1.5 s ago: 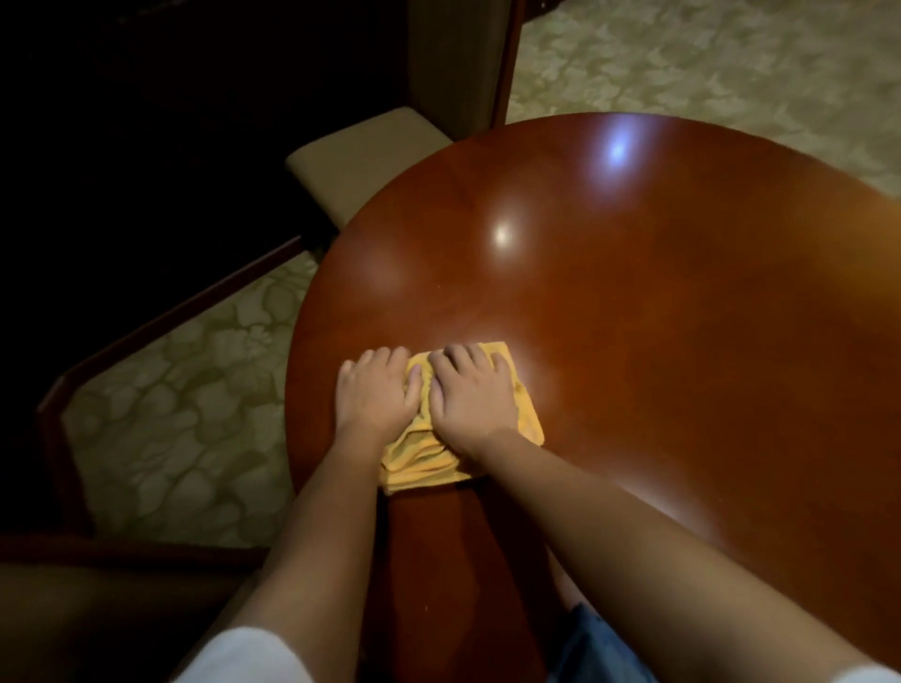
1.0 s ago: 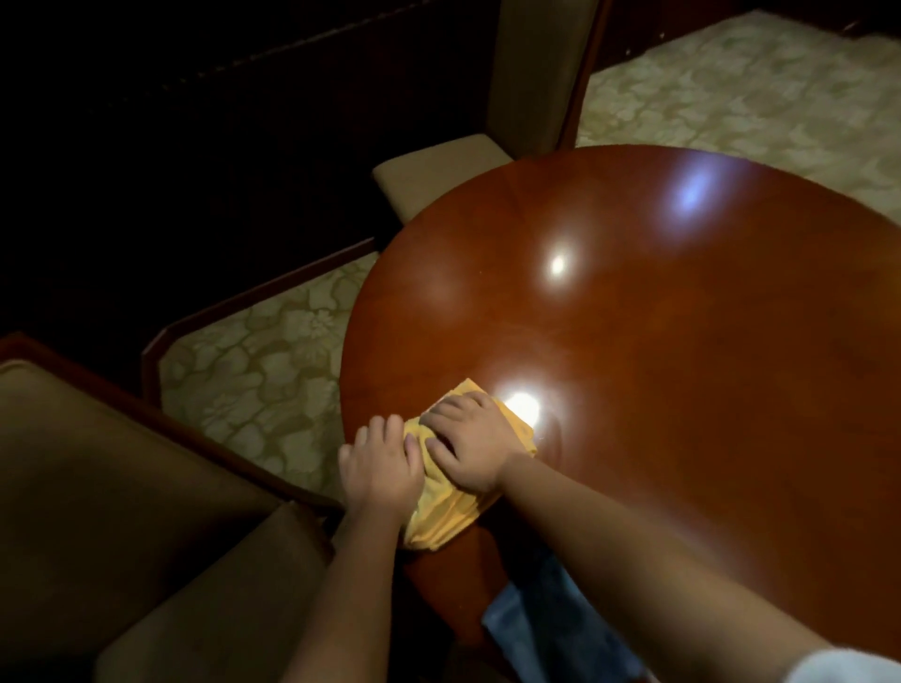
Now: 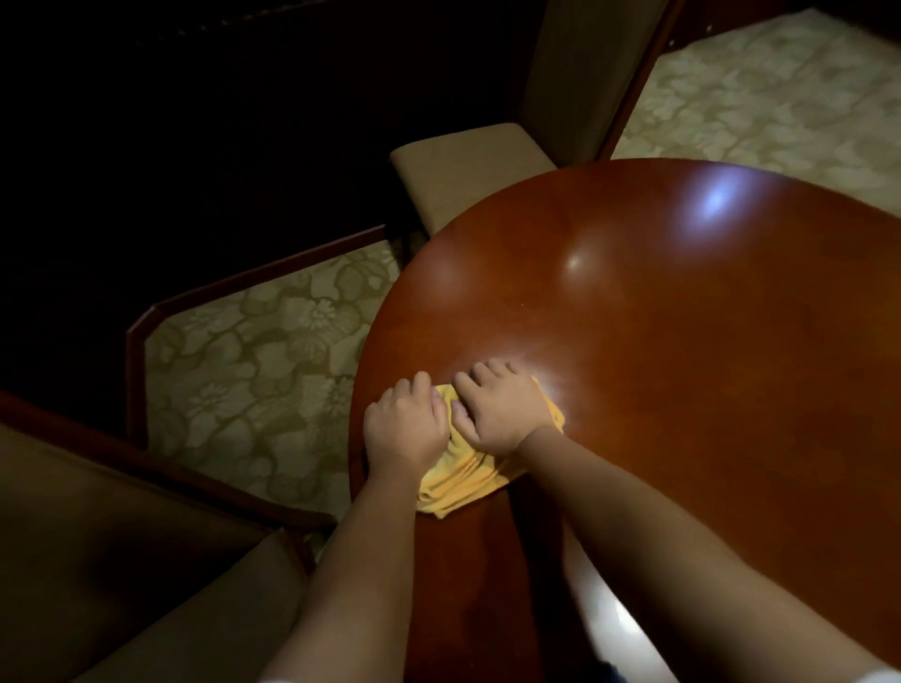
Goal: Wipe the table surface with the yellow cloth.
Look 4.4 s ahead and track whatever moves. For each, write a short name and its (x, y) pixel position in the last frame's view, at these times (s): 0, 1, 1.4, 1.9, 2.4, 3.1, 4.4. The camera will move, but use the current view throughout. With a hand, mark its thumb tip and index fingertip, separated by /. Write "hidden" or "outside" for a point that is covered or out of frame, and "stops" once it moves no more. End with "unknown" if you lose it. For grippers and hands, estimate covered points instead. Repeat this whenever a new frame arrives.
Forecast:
yellow cloth: (462, 448) (439, 476) (489, 589) (561, 515) (637, 443) outside outside
left hand: (434, 391)/(424, 406) (402, 464)/(379, 460) (450, 585)/(427, 581) (531, 499)/(504, 494) (621, 410)/(593, 402) (848, 672)/(792, 633) outside
right hand: (454, 400)/(472, 397) (411, 472)/(404, 441) (468, 610)/(436, 553) (547, 504)/(512, 471) (644, 417)/(616, 391) outside/(822, 635) outside

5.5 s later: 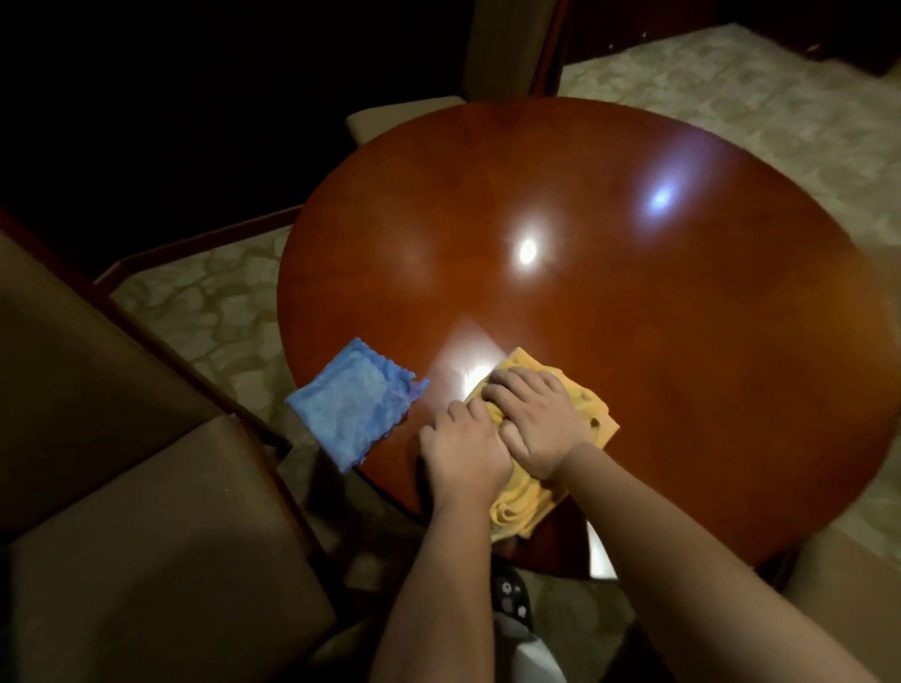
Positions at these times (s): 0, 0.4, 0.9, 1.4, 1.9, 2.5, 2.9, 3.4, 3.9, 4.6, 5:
yellow cloth: (529, 444) (508, 347) (521, 370) (551, 531) (584, 525) (613, 492) (613, 494) (610, 496) (618, 508) (607, 500) (585, 487)
left hand: (489, 428)/(468, 423) (474, 332)/(452, 336) (506, 333)/(496, 324) (529, 506)/(512, 494) (575, 479)/(568, 452) (598, 445)/(579, 430) (579, 462)/(542, 420) (568, 482)/(545, 494) (526, 465)/(527, 440) (541, 453)/(514, 447) (540, 450)/(496, 434)
right hand: (501, 424)/(491, 403) (480, 327)/(466, 321) (522, 344)/(519, 333) (548, 513)/(549, 481) (586, 504)/(588, 473) (610, 464)/(610, 440) (687, 487)/(712, 462) (674, 492)/(701, 470) (738, 450)/(727, 452) (680, 464)/(711, 445) (630, 437)/(663, 420)

